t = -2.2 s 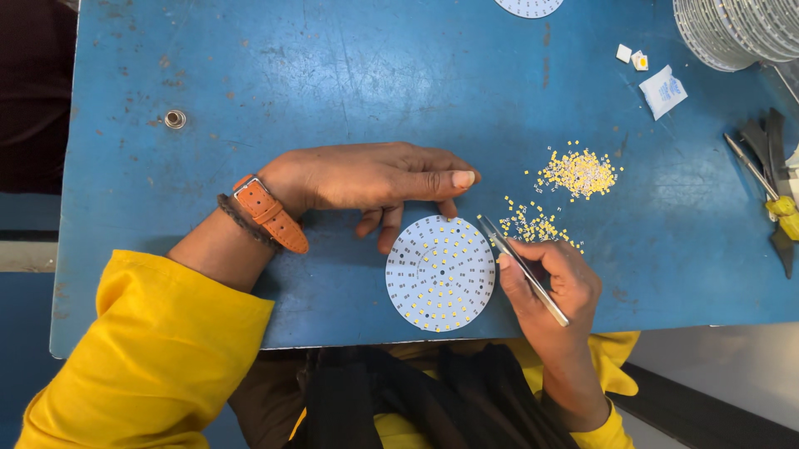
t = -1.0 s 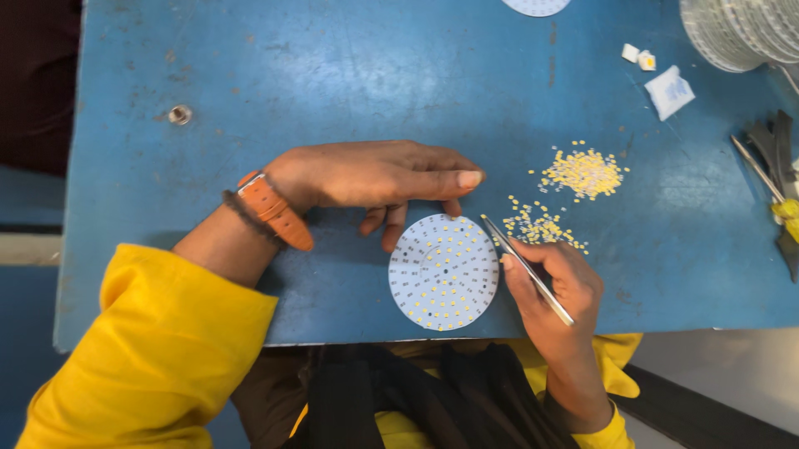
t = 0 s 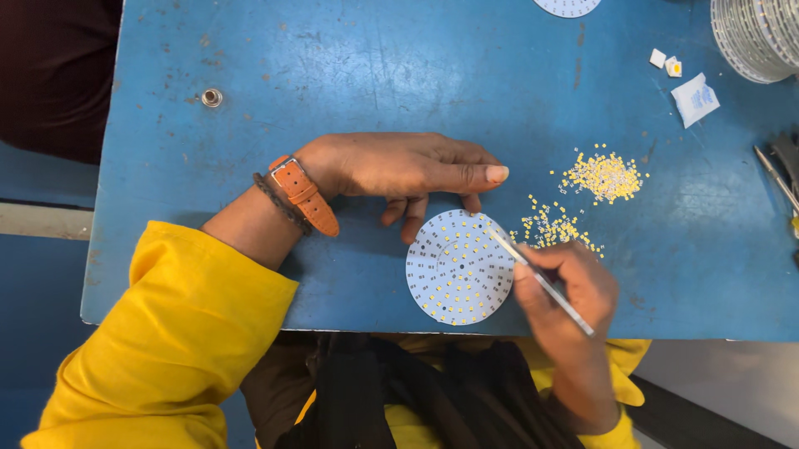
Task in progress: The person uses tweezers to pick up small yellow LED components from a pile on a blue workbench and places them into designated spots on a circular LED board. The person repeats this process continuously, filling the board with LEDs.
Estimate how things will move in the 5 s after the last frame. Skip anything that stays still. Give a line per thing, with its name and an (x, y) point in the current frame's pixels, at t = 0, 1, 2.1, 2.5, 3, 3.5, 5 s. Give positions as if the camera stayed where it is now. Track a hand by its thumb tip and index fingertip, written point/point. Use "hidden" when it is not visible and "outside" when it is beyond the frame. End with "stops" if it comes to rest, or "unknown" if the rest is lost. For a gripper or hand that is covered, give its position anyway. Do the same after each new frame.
metal tweezers: (542, 281) (543, 273) (581, 263) (547, 316) (574, 312) (565, 302) (568, 300)
left hand: (497, 170)/(496, 176) (498, 172)/(494, 181) (497, 175)/(500, 172) (495, 172)/(496, 178) (488, 178)/(494, 176) stops
right hand: (512, 264)/(524, 252) (515, 262)/(527, 248) (555, 246)/(562, 237) (527, 314)/(530, 297) (550, 308)/(552, 289) (541, 298)/(550, 277) (545, 295)/(551, 279)

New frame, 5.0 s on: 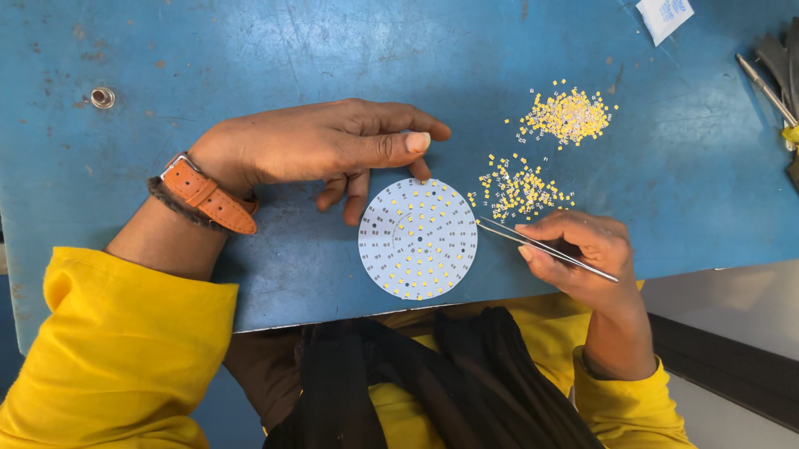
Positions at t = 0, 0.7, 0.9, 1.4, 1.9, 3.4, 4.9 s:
metal tweezers: (548, 249) (549, 247) (555, 255) (524, 307) (499, 340) (557, 282) (514, 326)
tiny yellow LED chip: (477, 222) (480, 212) (481, 229) (457, 266) hidden (425, 304) (425, 304)
right hand: (524, 249)/(529, 230) (525, 245)/(533, 227) (529, 255)/(532, 241) (497, 291)/(507, 284) (478, 323)/(490, 314) (536, 272)/(546, 259) (492, 312)/(505, 301)

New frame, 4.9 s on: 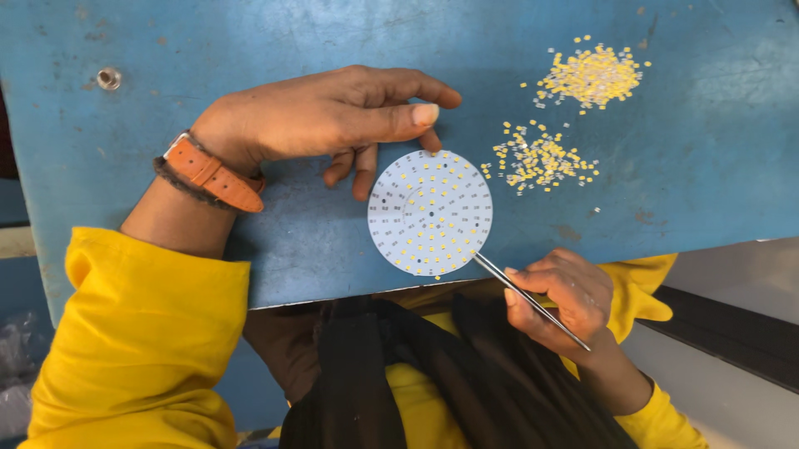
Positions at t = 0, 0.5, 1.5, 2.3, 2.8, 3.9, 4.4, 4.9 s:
metal tweezers: (532, 301) (641, 272) (628, 243) (630, 238) (554, 278) (595, 249) (600, 252) (536, 270)
tiny yellow LED chip: hidden hidden (572, 186) (578, 183) (475, 248) hidden hidden hidden
tiny yellow LED chip: hidden hidden hidden hidden hidden (530, 201) (529, 209) (462, 237)
left hand: (426, 116)/(448, 98) (388, 129)/(424, 111) (387, 142)/(423, 116) (398, 141)/(430, 116) (423, 128)/(445, 102) (400, 140)/(434, 114) (408, 138)/(439, 111) (426, 130)/(449, 102)
right hand: (509, 287)/(522, 275) (614, 260)/(627, 247) (607, 226)/(619, 218) (608, 226)/(619, 214) (524, 279)/(529, 259) (569, 237)/(580, 222) (570, 239)/(580, 226) (504, 268)/(515, 251)

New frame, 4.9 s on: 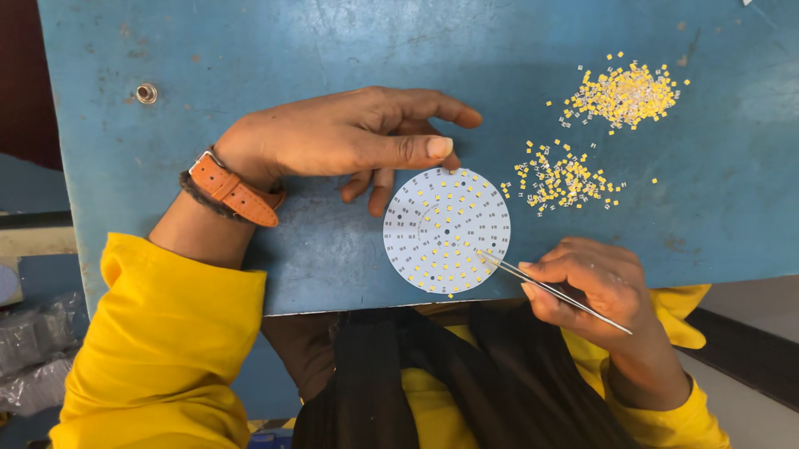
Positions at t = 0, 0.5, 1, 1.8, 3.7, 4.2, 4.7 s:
metal tweezers: (556, 292) (577, 294) (629, 266) (638, 269) (460, 273) stops
left hand: (444, 150)/(472, 117) (441, 150)/(468, 118) (425, 156)/(457, 128) (436, 156)/(468, 121) unknown
right hand: (522, 287)/(534, 270) (542, 285)/(555, 263) (600, 254)/(615, 239) (603, 260)/(612, 243) (441, 274)/(440, 259) (441, 275)/(437, 261) (457, 280)/(458, 273)

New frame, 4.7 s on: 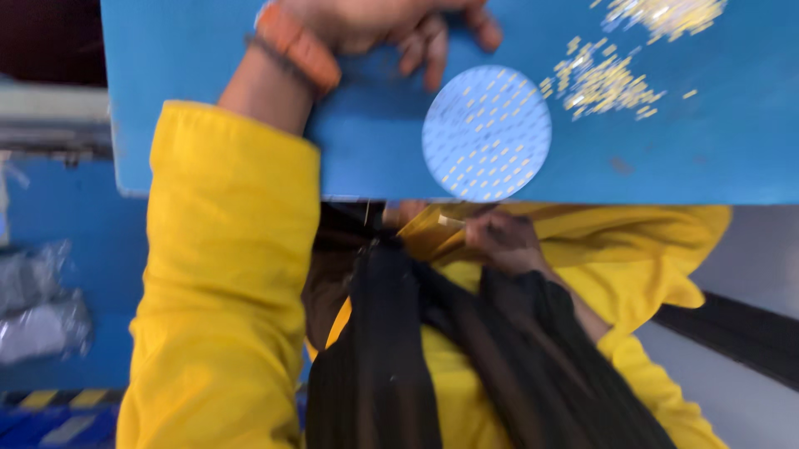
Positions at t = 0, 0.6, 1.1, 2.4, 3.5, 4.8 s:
metal tweezers: (469, 226) (637, 196) (655, 188) (635, 206) (581, 250) (600, 198)
round white LED board: (487, 133) (487, 133) (487, 133) (487, 133) (487, 133) (453, 115)
left hand: outside (457, 0)/(483, 3) outside outside outside/(459, 5) outside
right hand: (468, 230)/(468, 226) (611, 184)/(620, 171) (691, 202)/(666, 213) (607, 188)/(626, 178) (564, 230)/(577, 222) (597, 192)/(583, 181)

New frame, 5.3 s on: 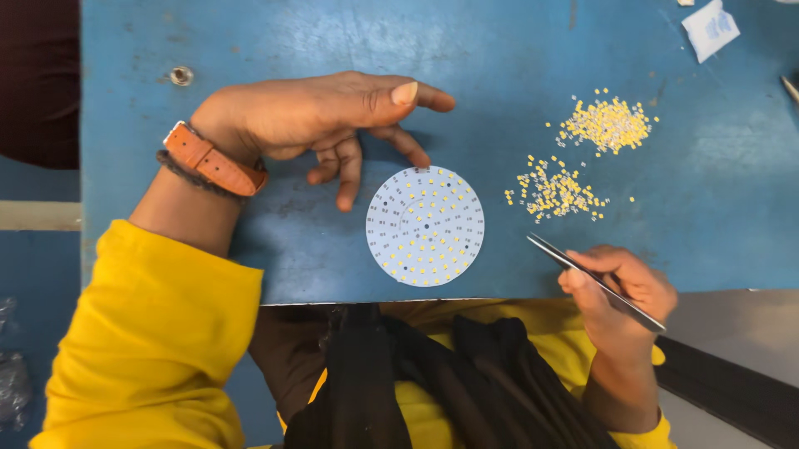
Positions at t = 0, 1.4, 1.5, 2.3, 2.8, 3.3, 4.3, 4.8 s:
metal tweezers: (597, 282) (555, 264) (558, 264) (548, 313) (567, 304) (568, 262) (579, 267) (538, 279)
tiny yellow LED chip: hidden (502, 214) (502, 213) (479, 273) hidden hidden hidden hidden
tiny yellow LED chip: hidden hidden hidden hidden hidden (510, 213) (510, 226) (462, 255)
left hand: (403, 86)/(439, 100) (394, 96)/(444, 105) (392, 96)/(443, 104) (409, 101)/(449, 113) (405, 109)/(447, 117) (410, 126)/(446, 122) (416, 129)/(449, 123) (435, 126)/(457, 120)
right hand: (570, 271)/(572, 260) (530, 257)/(544, 238) (532, 256)/(544, 237) (519, 301)/(529, 290) (545, 285)/(552, 270) (543, 252)/(554, 235) (545, 263)/(552, 246) (509, 283)/(510, 260)

